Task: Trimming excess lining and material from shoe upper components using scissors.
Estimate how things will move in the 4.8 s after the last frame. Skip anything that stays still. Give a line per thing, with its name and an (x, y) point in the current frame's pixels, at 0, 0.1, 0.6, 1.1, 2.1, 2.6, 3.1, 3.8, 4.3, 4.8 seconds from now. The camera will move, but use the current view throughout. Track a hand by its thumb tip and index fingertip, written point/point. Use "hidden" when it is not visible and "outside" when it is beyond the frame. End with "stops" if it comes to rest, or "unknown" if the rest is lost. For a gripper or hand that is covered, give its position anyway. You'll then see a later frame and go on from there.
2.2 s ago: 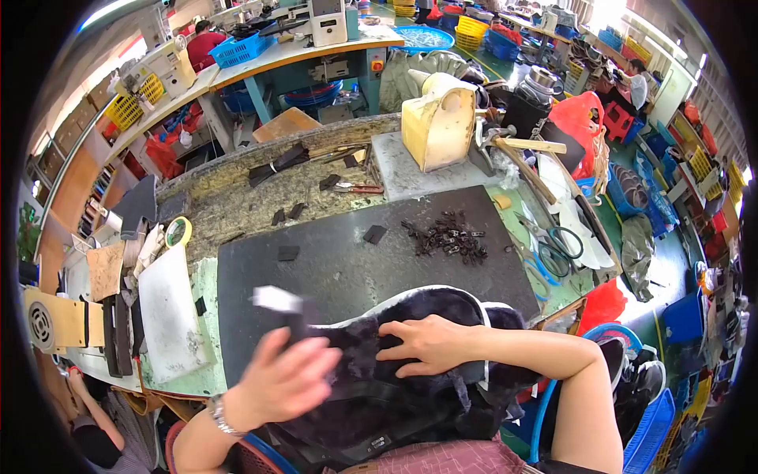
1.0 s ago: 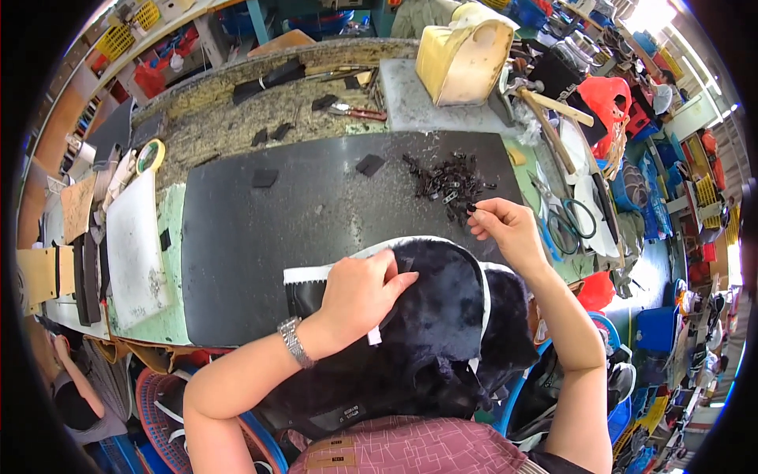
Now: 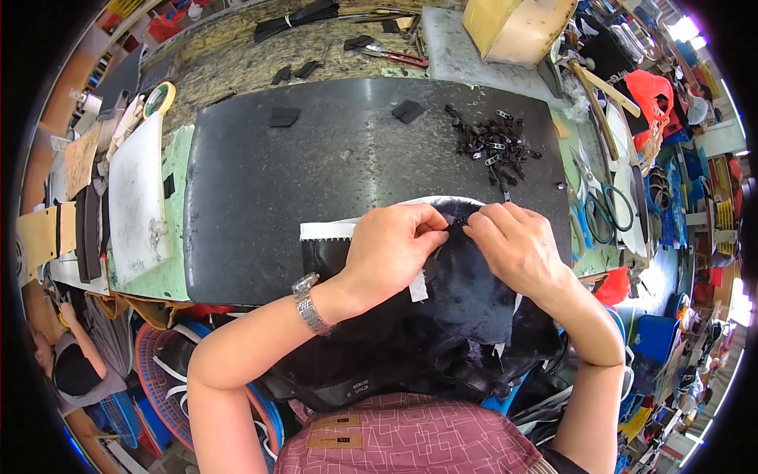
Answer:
black fur-lined boot upper with white trim: (415, 296) (413, 296) (412, 306) (417, 301) (417, 306) (415, 296) (357, 300) (343, 302) (347, 301) (339, 286)
small black zipper slider: (458, 225) (456, 228) (455, 230) (450, 238) hidden hidden (366, 255) (350, 249) (366, 258) (359, 273)
left hand: (441, 236)/(438, 229) (440, 235)/(437, 228) (443, 234)/(441, 229) (446, 221)/(444, 220) (458, 261)/(457, 257) (463, 241)/(464, 237) (364, 225)/(367, 226) (340, 220)/(351, 215) (352, 237)/(359, 237) (359, 222)/(360, 237)
right hand: (478, 239)/(482, 231) (477, 244)/(479, 234) (473, 254)/(476, 246) (464, 252)/(464, 241) (516, 378)/(518, 357) (493, 325)/(491, 314) (409, 278)/(393, 222) (388, 278)/(365, 181) (392, 265)/(373, 173) (386, 297)/(368, 280)

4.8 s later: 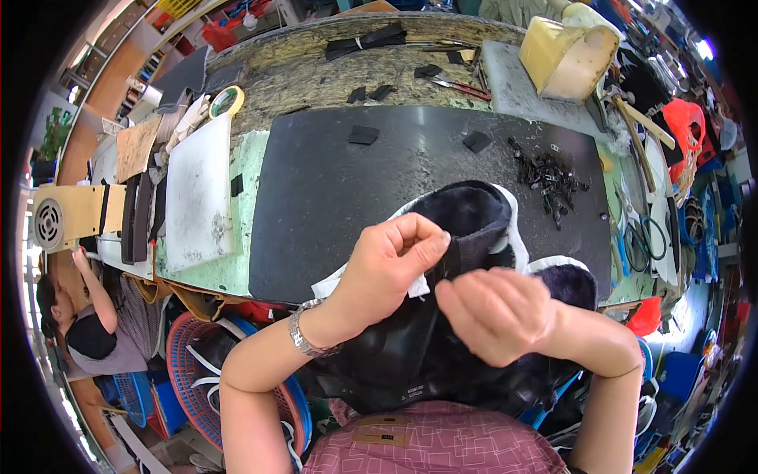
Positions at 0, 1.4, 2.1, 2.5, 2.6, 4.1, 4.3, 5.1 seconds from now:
black fur-lined boot upper with white trim: (420, 290) (425, 290) (430, 290) (409, 205) (400, 235) (464, 233) (459, 235) (458, 238)
large green-handled scissors: (637, 231) (637, 231) (637, 231) (637, 231) (637, 231) (662, 238) (585, 265) (554, 275)
left hand: (444, 236)/(442, 249) (450, 247)/(442, 258) (458, 254)/(450, 264) (324, 183)/(324, 189) (354, 281)/(356, 267) (485, 262)/(491, 262) (484, 250)/(481, 243) (490, 246)/(488, 233)
right hand: (460, 303)/(450, 285) (468, 273)/(456, 270) (468, 301)/(457, 291) (492, 231)/(514, 182) (463, 238)/(491, 165) (645, 255)/(666, 228) (584, 299)/(608, 247) (549, 312)/(580, 279)

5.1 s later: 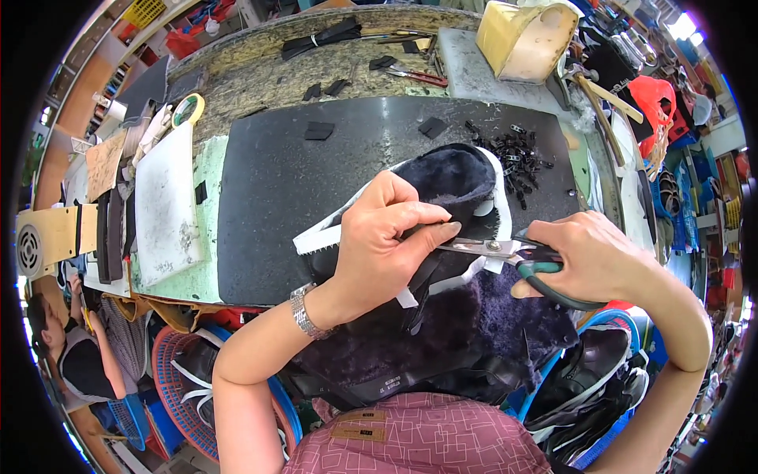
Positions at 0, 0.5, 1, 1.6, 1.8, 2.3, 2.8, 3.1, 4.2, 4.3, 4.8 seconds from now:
black fur-lined boot upper with white trim: (415, 225) (417, 227) (265, 158) (328, 62) stops
black fur-lined boot upper with white trim: (462, 338) (462, 338) (462, 338) (459, 323) (450, 325) (427, 316) (457, 284) (443, 283) (429, 300) (430, 301) (444, 300)
large green-handled scissors: (519, 254) (516, 257) (633, 225) (609, 232) stops
small black zipper slider: hidden hidden hidden hidden hidden hidden hidden (524, 195) (463, 253) (459, 254) hidden
left hand: (447, 230)/(444, 217) (449, 227)/(445, 216) (243, 108)/(245, 110) (340, 370)/(385, 334) (314, 372)/(348, 351) (406, 301)/(397, 302) (465, 255)/(465, 211) (454, 277)/(433, 267) (448, 260)/(444, 257) (447, 259)/(444, 256) (468, 285)/(468, 277)
right hand: (517, 293)/(548, 257) (511, 292)/(556, 266) (632, 236)/(644, 236) (521, 361)/(504, 343) (530, 342)/(501, 329) (469, 355)/(470, 339) (517, 209)/(531, 194) (525, 191)/(525, 193) (473, 249)/(482, 184) (468, 258)/(476, 190) (521, 348)/(519, 337)

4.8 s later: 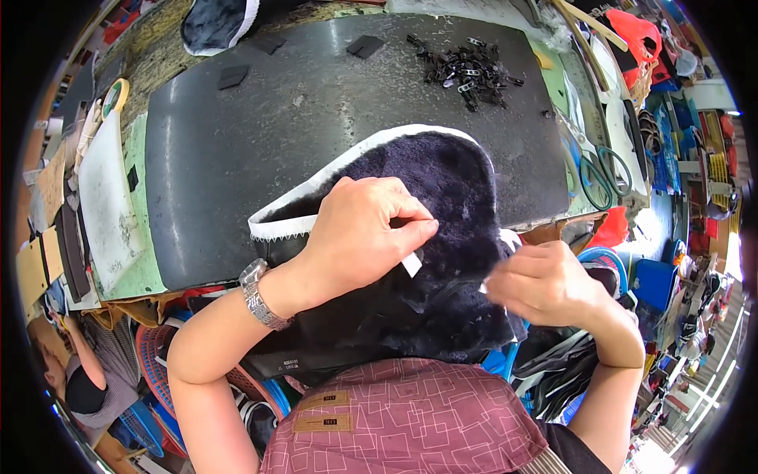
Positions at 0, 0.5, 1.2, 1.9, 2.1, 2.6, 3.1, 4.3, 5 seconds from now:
black fur-lined boot upper with white trim: (391, 255) (392, 257) (386, 241) (387, 239) (373, 240) (366, 244) (302, 173) (290, 200) (367, 192)
large green-handled scissors: (596, 166) (596, 166) (596, 166) (596, 166) (596, 166) (596, 166) (596, 166) (596, 166) (628, 154)
small black zipper slider: hidden hidden (393, 199) (391, 205) (385, 210) (410, 229) (410, 313) hidden hidden
left hand: (425, 231)/(424, 221) (404, 200)/(407, 196) (385, 184)/(392, 181) (383, 188)/(390, 188) (393, 180)/(399, 192) (403, 185)/(396, 202) (276, 46)/(283, 71) (210, 262)/(194, 228) (420, 176)/(412, 159)
right hand: (499, 304)/(495, 291) (457, 244)/(462, 226) (417, 224)/(408, 131) (416, 218)/(402, 148) (425, 240)/(404, 205) (419, 256)/(404, 247) (432, 291)/(433, 301) (394, 292)/(408, 238) (592, 198)/(622, 115)

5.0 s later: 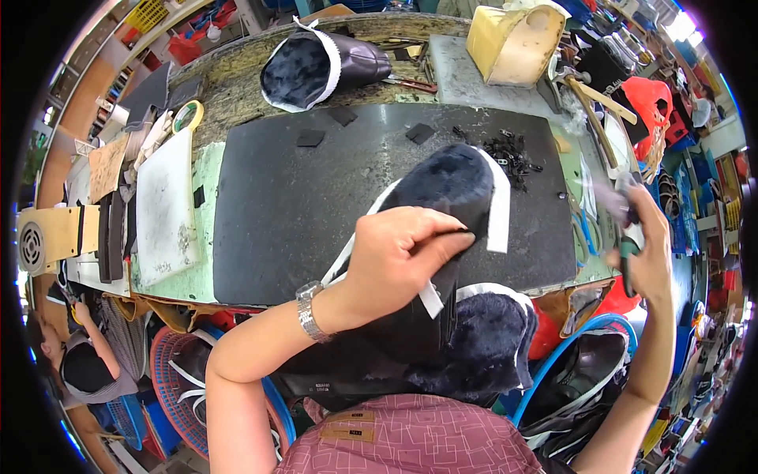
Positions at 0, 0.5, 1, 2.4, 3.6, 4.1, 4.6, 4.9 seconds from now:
black fur-lined boot upper with white trim: (426, 249) (432, 258) (439, 257) (295, 72) stops
black fur-lined boot upper with white trim: (438, 350) (438, 350) (438, 350) (438, 350) (412, 349) (414, 340) (396, 244) (406, 229)
large green-handled scissors: (622, 225) (549, 250) (540, 258) (608, 227) stops
small black zipper slider: hidden hidden hidden hidden hidden (559, 193) (554, 188) (510, 200)
left hand: (461, 242)/(457, 230) (474, 250)/(472, 244) (478, 243)/(480, 240) (317, 36)/(328, 46) (355, 399)/(370, 385) (374, 306)/(356, 237) (296, 238)/(307, 218) (431, 249)/(450, 238)
right hand: (591, 264)/(621, 192) (577, 277)/(578, 225) (543, 297)/(582, 262) (561, 300)/(575, 270) (507, 320)/(504, 304) (563, 197)/(566, 191) (561, 187)/(555, 181) (521, 201)/(511, 182)

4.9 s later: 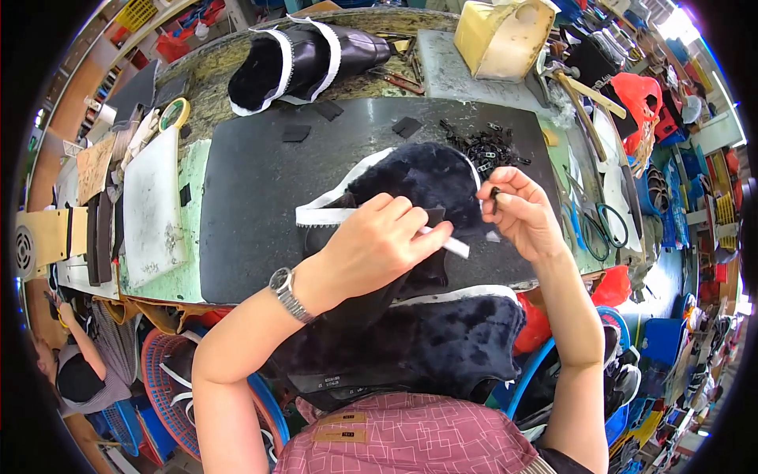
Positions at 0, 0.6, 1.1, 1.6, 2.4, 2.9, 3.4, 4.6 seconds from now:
black fur-lined boot upper with white trim: (391, 225) (391, 216) (388, 228) (380, 231) (389, 231) (393, 230) (388, 235) (385, 251)
small black zipper slider: (495, 193) (473, 189) (456, 186) (449, 202) (440, 223) hidden hidden (407, 243)
left hand: (416, 244)/(435, 232) (414, 234)/(422, 196) (424, 220)/(423, 215) (426, 217)/(424, 213) (434, 221)/(428, 222) (441, 231)/(437, 229) (420, 232)/(421, 231) (402, 233)/(401, 233)
right hand: (505, 194)/(496, 175) (456, 197)/(452, 192) (460, 183)/(452, 179) (449, 212)/(444, 185) (474, 231)/(478, 198) (480, 239)/(478, 223) (456, 234)/(451, 194) (424, 238)/(423, 177)

